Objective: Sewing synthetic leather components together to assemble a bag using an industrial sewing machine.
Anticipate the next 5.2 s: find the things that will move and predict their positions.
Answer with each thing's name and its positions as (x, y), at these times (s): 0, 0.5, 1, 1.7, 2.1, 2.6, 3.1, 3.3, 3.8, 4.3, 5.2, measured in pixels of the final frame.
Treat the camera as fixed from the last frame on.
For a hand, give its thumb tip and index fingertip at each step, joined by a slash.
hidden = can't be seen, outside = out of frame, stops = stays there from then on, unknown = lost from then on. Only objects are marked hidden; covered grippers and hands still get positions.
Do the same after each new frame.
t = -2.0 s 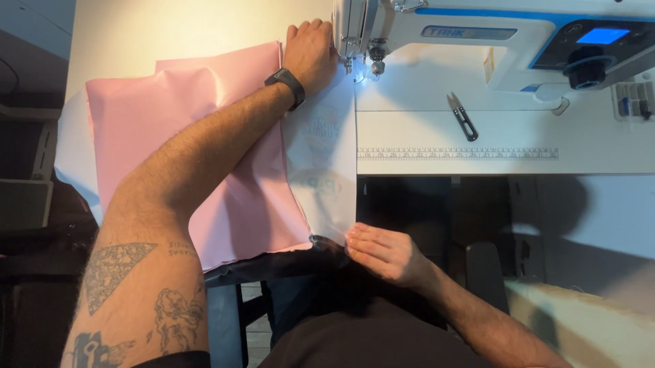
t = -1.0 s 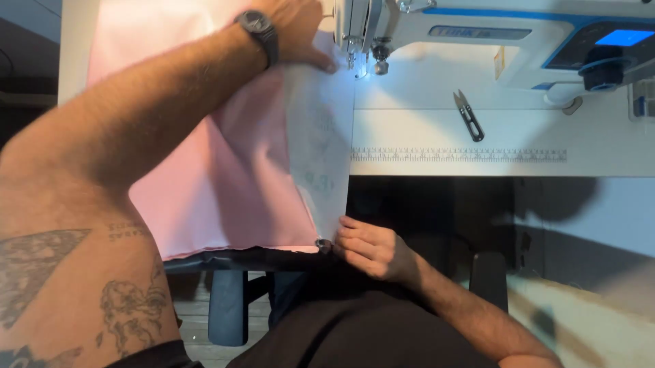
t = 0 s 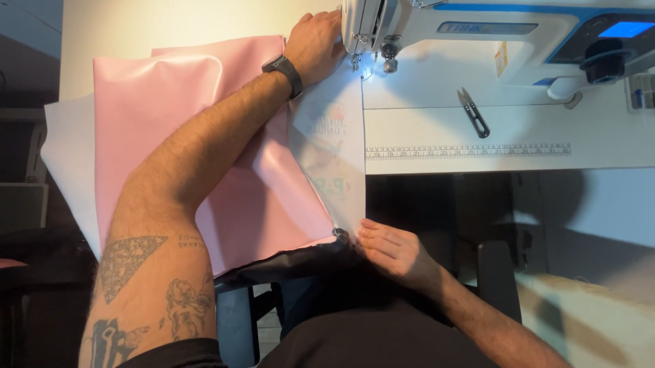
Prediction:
pink, black and white synthetic leather bag: (246, 164) (247, 161) (248, 155) (250, 144) (247, 147) (247, 140) (247, 132) (248, 129) (249, 126) (248, 129) (240, 144)
right hand: (361, 248)/(364, 248) (357, 250)/(359, 247) (360, 245)/(362, 241) (361, 235)/(364, 234) (361, 230)/(368, 231) (358, 219)/(370, 225) (356, 213)/(367, 221) (357, 210)/(362, 214) (364, 214)/(363, 217) (369, 212)/(375, 211) (375, 206)/(369, 200)

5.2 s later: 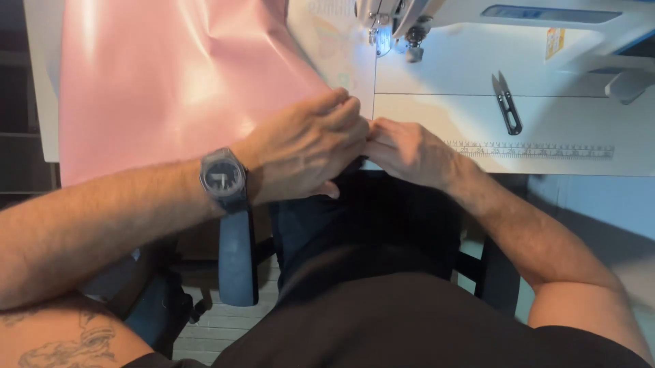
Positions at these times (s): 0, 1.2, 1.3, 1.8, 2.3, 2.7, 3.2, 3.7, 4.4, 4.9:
pink, black and white synthetic leather bag: (220, 66) (227, 95) (225, 97) (228, 97) (227, 99) (228, 94) (230, 84) (229, 62) (236, 15) (231, 47)
left hand: (341, 206)/(369, 132) (345, 169)/(348, 161) (346, 165)/(349, 157) (353, 190)/(357, 163) (339, 160)/(351, 158) (351, 176)/(368, 164) (354, 172)/(366, 139) (355, 175)/(365, 139) (346, 161)/(361, 133) (351, 169)/(363, 135)
right hand: (373, 156)/(367, 148) (373, 160)/(368, 152) (374, 159)/(367, 148) (375, 161)/(372, 152) (377, 164)/(377, 161) (382, 162)/(380, 158) (381, 163)/(390, 160) (428, 31)/(429, 24) outside outside

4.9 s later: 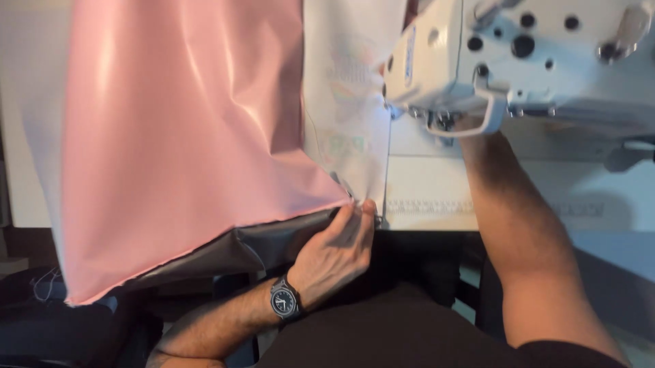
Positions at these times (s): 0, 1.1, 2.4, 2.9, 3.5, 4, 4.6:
pink, black and white synthetic leather bag: (220, 112) (245, 113) (251, 127) (253, 107) (243, 87) (227, 66) (208, 56)
left hand: (350, 245)/(366, 211) (375, 250)/(371, 220) (381, 210)/(397, 176) (378, 185)/(389, 162) (385, 189)/(400, 159) (375, 168)/(385, 145) (360, 146)/(366, 126)
right hand: (493, 75)/(425, 36) (431, 61)/(445, 59) (453, 109)/(422, 70) (458, 108)/(437, 69) (444, 137)/(435, 110) (436, 138)/(433, 114) (426, 137)/(427, 116)

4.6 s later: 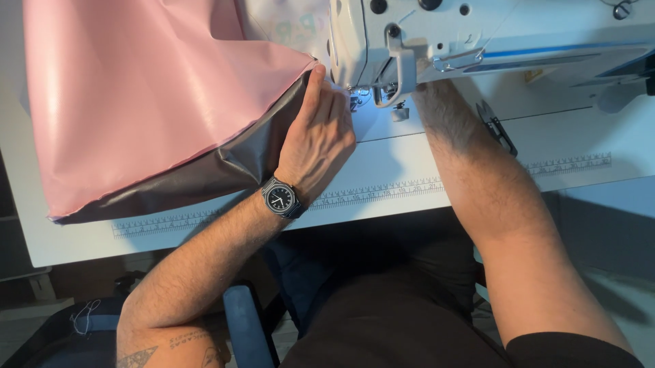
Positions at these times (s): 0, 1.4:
pink, black and white synthetic leather bag: (174, 56) (161, 26)
left hand: (322, 113)/(324, 93) (317, 43)/(316, 56)
right hand: (398, 107)/(396, 88) (370, 52)/(374, 35)

